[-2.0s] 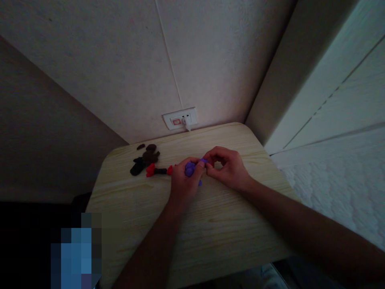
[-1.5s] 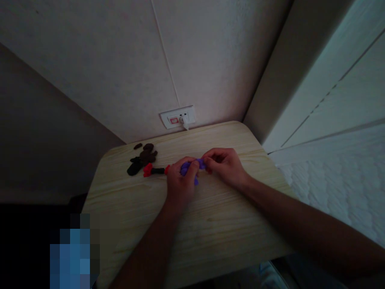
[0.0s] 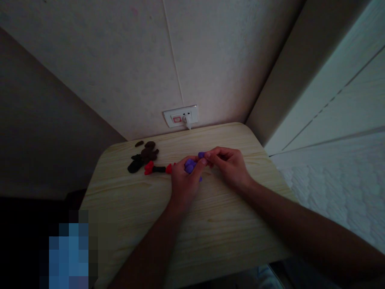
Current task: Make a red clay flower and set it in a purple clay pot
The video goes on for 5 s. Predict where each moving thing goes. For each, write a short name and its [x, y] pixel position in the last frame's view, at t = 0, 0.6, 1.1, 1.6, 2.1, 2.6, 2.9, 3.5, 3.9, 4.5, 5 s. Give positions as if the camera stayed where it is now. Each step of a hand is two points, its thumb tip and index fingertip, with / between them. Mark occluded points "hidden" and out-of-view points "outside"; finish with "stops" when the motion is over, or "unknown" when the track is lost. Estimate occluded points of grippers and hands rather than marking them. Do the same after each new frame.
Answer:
left hand: [206, 158]/[204, 163] [201, 156]/[200, 160] [200, 155]/[199, 162] [198, 156]/[200, 160] [199, 157]/[201, 167] [205, 159]/[205, 168] [197, 152]/[200, 156] [194, 153]/[194, 158] [202, 156]/[195, 156] [208, 166]/[202, 166] [203, 156]/[202, 163]
right hand: [204, 154]/[206, 160] [201, 161]/[203, 160] [202, 160]/[203, 164] [202, 164]/[202, 156] [202, 161]/[203, 161] [204, 156]/[203, 161] [210, 146]/[209, 149] [201, 175]/[208, 175] [200, 172]/[206, 176] [210, 150]/[206, 158] [205, 156]/[199, 156]

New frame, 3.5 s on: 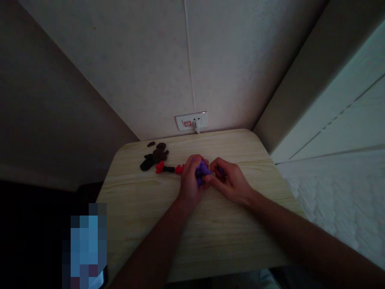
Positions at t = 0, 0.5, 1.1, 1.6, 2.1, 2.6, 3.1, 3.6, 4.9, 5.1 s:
left hand: [204, 157]/[203, 161] [211, 160]/[204, 160] [215, 170]/[210, 169] [212, 160]/[210, 166] [212, 166]/[214, 169] [212, 163]/[212, 171] [212, 161]/[210, 166] [209, 160]/[210, 165] [216, 163]/[215, 163] [213, 162]/[213, 162]
right hand: [209, 178]/[215, 178] [208, 174]/[213, 179] [219, 155]/[214, 162] [213, 160]/[207, 159] [211, 168]/[212, 166] [214, 161]/[216, 167] [213, 158]/[215, 165] [210, 163]/[215, 168] [214, 162]/[219, 172] [215, 162]/[221, 172]

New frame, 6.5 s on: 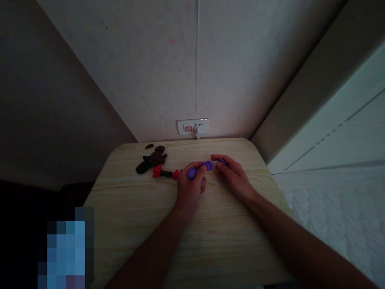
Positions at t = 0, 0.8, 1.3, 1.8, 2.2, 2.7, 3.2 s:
purple modeling clay: [193, 172] [197, 174] [195, 174] [193, 172] [194, 173] [195, 174] [200, 176]
left hand: [209, 165]/[205, 166] [211, 166]/[208, 166] [208, 166]/[207, 167] [207, 166]/[205, 167] [208, 166]/[208, 168] [207, 166]/[207, 172] [211, 169]/[215, 174]
right hand: [216, 162]/[212, 157] [211, 169]/[214, 163] [214, 164]/[210, 161] [214, 169]/[213, 165] [213, 170]/[211, 169] [210, 171]/[211, 169] [220, 165]/[221, 163]

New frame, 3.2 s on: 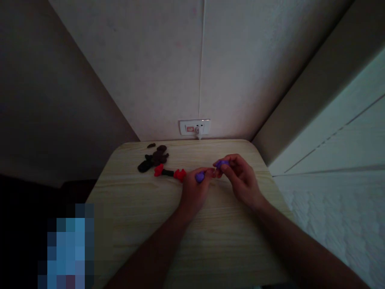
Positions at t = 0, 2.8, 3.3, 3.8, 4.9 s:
purple modeling clay: [201, 176] [211, 171] [209, 170] [207, 170] [204, 172]
right hand: [221, 165]/[222, 164] [215, 166]/[215, 161] [218, 161]/[220, 159] unknown

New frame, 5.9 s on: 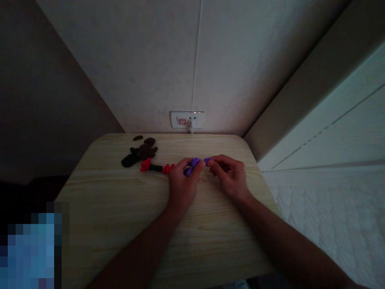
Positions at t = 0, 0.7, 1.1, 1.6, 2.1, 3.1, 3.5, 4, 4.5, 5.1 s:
left hand: [204, 161]/[201, 165] [200, 162]/[200, 175] [204, 165]/[203, 175] [202, 161]/[201, 169] [205, 163]/[202, 171] [208, 168]/[204, 179] [203, 163]/[200, 175] [205, 164]/[204, 167] [203, 162]/[200, 174] [202, 160]/[200, 172]
right hand: [207, 162]/[206, 164] [206, 163]/[203, 169] [205, 164]/[207, 170] [212, 156]/[212, 159] [207, 163]/[208, 167] [207, 163]/[208, 169] [209, 160]/[208, 168] [203, 167]/[208, 168] [204, 167]/[205, 171] [205, 165]/[205, 164]

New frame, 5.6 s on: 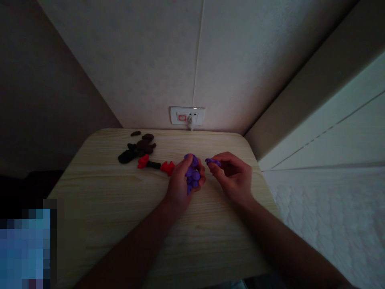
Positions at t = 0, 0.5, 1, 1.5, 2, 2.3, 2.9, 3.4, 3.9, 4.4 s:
purple modeling clay: [192, 173] [199, 174] [202, 175] [201, 174] [202, 164] [199, 165] [196, 170] [195, 169] [199, 167] [196, 166]
left hand: [195, 153]/[201, 166] [204, 158]/[209, 168] [207, 161]/[209, 172] [202, 167]/[210, 172] [210, 162]/[209, 159] [207, 161]/[207, 160] [204, 164]/[204, 164] [205, 161]/[204, 165] [209, 163]/[207, 164] [205, 164]/[206, 168]
right hand: [209, 162]/[212, 161] [217, 157]/[218, 155] [209, 166]/[205, 161] [203, 171]/[201, 160] [206, 165]/[207, 162] [205, 165]/[205, 166] [204, 166]/[207, 169] [205, 165]/[205, 168] [208, 161]/[210, 166] [203, 166]/[206, 168]

